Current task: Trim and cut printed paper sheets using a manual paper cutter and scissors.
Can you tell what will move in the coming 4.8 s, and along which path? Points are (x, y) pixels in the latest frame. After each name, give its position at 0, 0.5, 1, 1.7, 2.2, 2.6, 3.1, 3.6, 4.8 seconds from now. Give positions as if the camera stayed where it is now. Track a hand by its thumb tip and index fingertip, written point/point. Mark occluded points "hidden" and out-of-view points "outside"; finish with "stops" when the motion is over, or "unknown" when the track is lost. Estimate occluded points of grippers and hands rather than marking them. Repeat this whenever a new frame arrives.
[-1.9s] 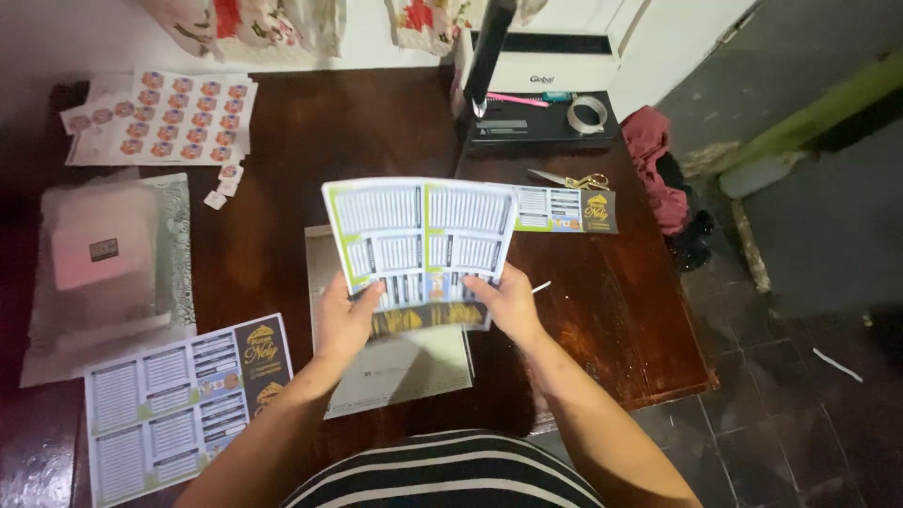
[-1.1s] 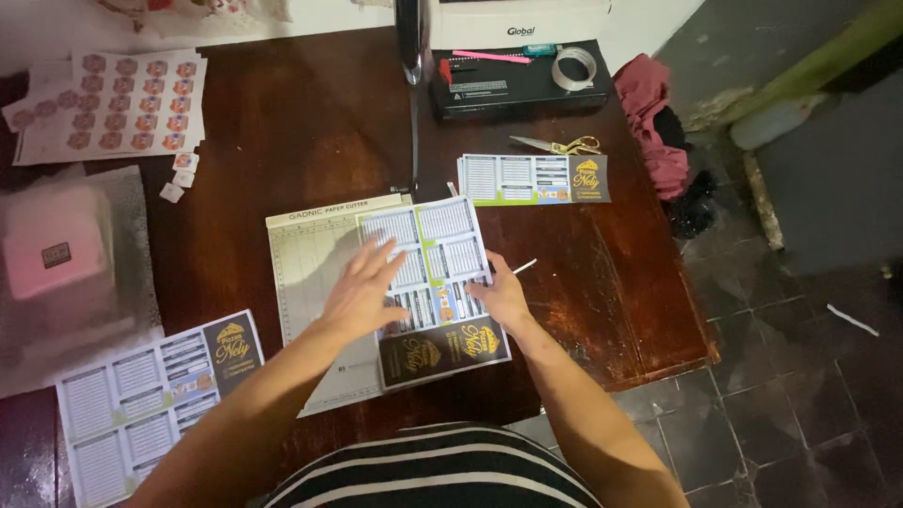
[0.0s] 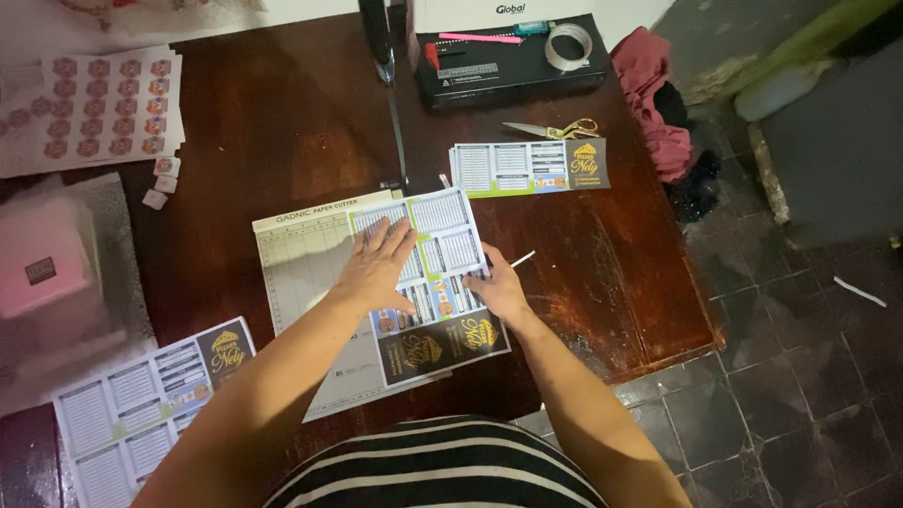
right hand: (465, 282)/(474, 245) (466, 280)/(475, 242) (483, 333)/(506, 292) (463, 346)/(469, 343) (465, 348)/(471, 340) (434, 344)/(438, 309) (444, 334)/(453, 305) (479, 363)/(484, 353) (439, 342)/(441, 314)

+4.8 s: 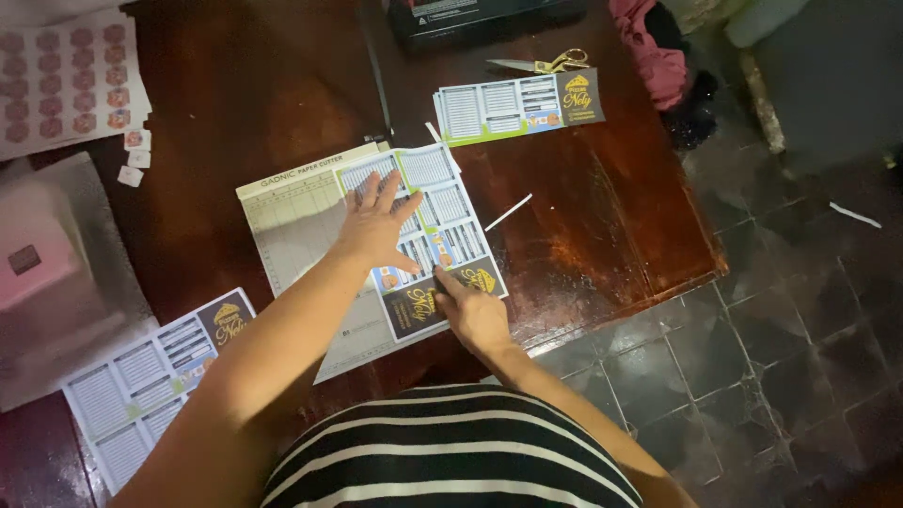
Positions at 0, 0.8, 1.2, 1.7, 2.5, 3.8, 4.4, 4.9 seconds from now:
right hand: (439, 298)/(439, 270) (469, 318)/(480, 307) (477, 297)/(486, 297) (477, 297)/(484, 295) (439, 300)/(441, 274) (418, 250)/(417, 218) (440, 311)/(441, 276) (471, 326)/(474, 314)

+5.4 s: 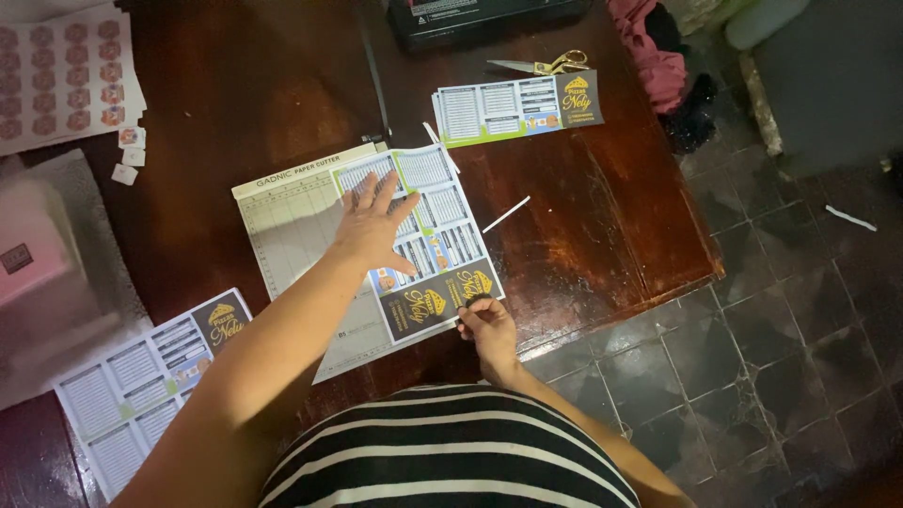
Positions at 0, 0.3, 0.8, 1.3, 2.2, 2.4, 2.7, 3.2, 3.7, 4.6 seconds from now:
right hand: (462, 310)/(473, 309) (465, 278)/(466, 267) (405, 191)/(395, 166) (400, 161)/(402, 157) stops

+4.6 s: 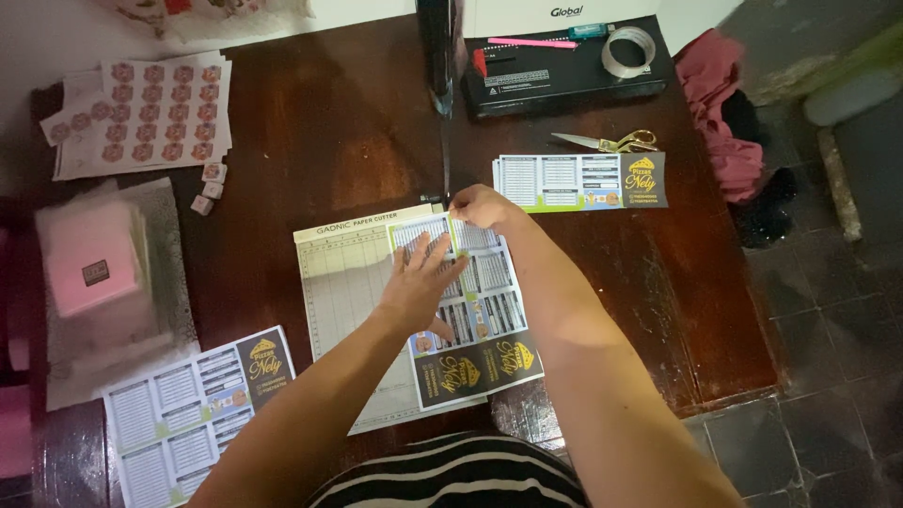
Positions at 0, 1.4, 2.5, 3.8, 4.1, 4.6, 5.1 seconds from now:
black paper cutter blade arm: (443, 102) (443, 102) (443, 102) (443, 102) (443, 102) (443, 102) (464, 121)
left hand: (444, 345)/(465, 260) (446, 338)/(465, 250) (454, 344)/(472, 274) (451, 340)/(472, 272) (453, 343)/(471, 273) (447, 340)/(463, 263) (451, 346)/(444, 245)
right hand: (449, 213)/(451, 211) (463, 362)/(479, 316) (476, 385)/(491, 340) (500, 362)/(509, 363) (498, 363)/(506, 363) (516, 354)/(540, 334) (458, 74)/(495, 67)

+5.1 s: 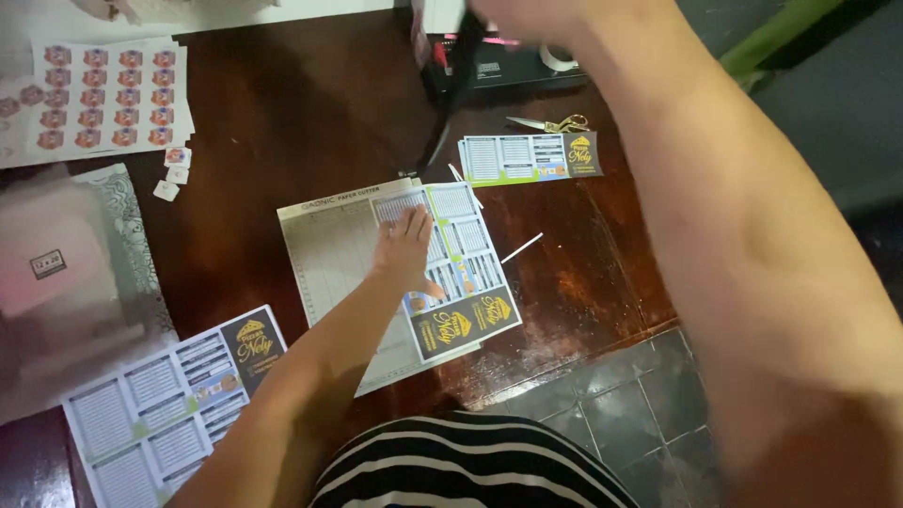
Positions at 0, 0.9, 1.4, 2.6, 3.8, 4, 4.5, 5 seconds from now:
printed pizza menu sheets: (444, 270) (439, 265) (440, 266) (424, 277) (423, 279) (410, 275) (387, 284) (386, 281)
pizza menu half sheet: hidden hidden hidden (481, 256) (481, 256) (481, 256) (474, 254) (498, 248)
black paper cutter blade arm: (456, 87) (463, 280) (455, 275) (436, 82) stops
left hand: (436, 306)/(424, 214) (434, 300)/(422, 211) (435, 300)/(423, 212) (439, 302)/(426, 214) (442, 300)/(459, 234) (433, 277)/(441, 259) (397, 267)/(395, 259) (392, 265)/(390, 257)
right hand: (491, 23)/(514, 23) (505, 394)/(518, 361) (488, 387)/(503, 361) unknown

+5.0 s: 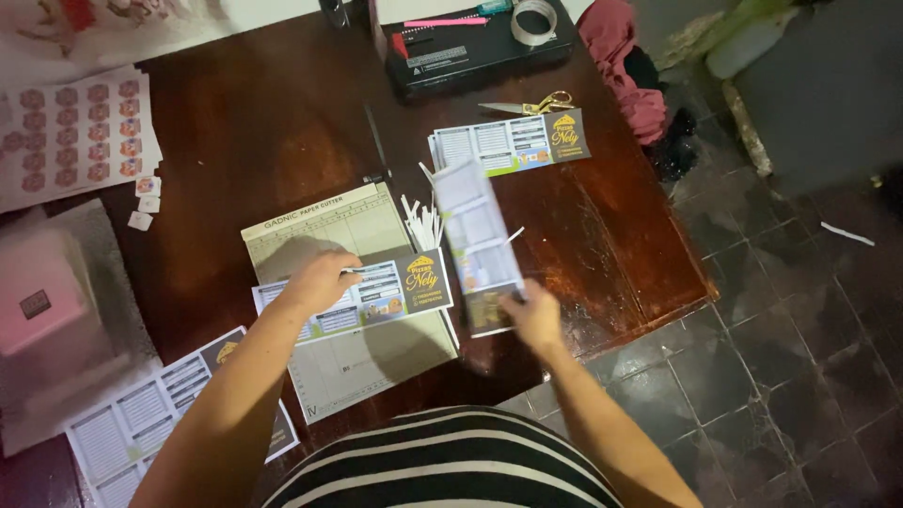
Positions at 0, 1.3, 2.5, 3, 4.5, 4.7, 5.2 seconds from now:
printed pizza menu sheets: (356, 295) (331, 273) stops
pizza menu half sheet: (480, 247) (551, 253) stops
left hand: (360, 278)/(360, 268) (380, 265)/(387, 234) (403, 277)/(410, 236) stops
right hand: (502, 298)/(515, 293) (419, 239)/(419, 230) (421, 237)/(416, 222) (422, 249)/(415, 231) (423, 256)/(417, 235) (423, 256)/(417, 235) (439, 123)/(445, 122)

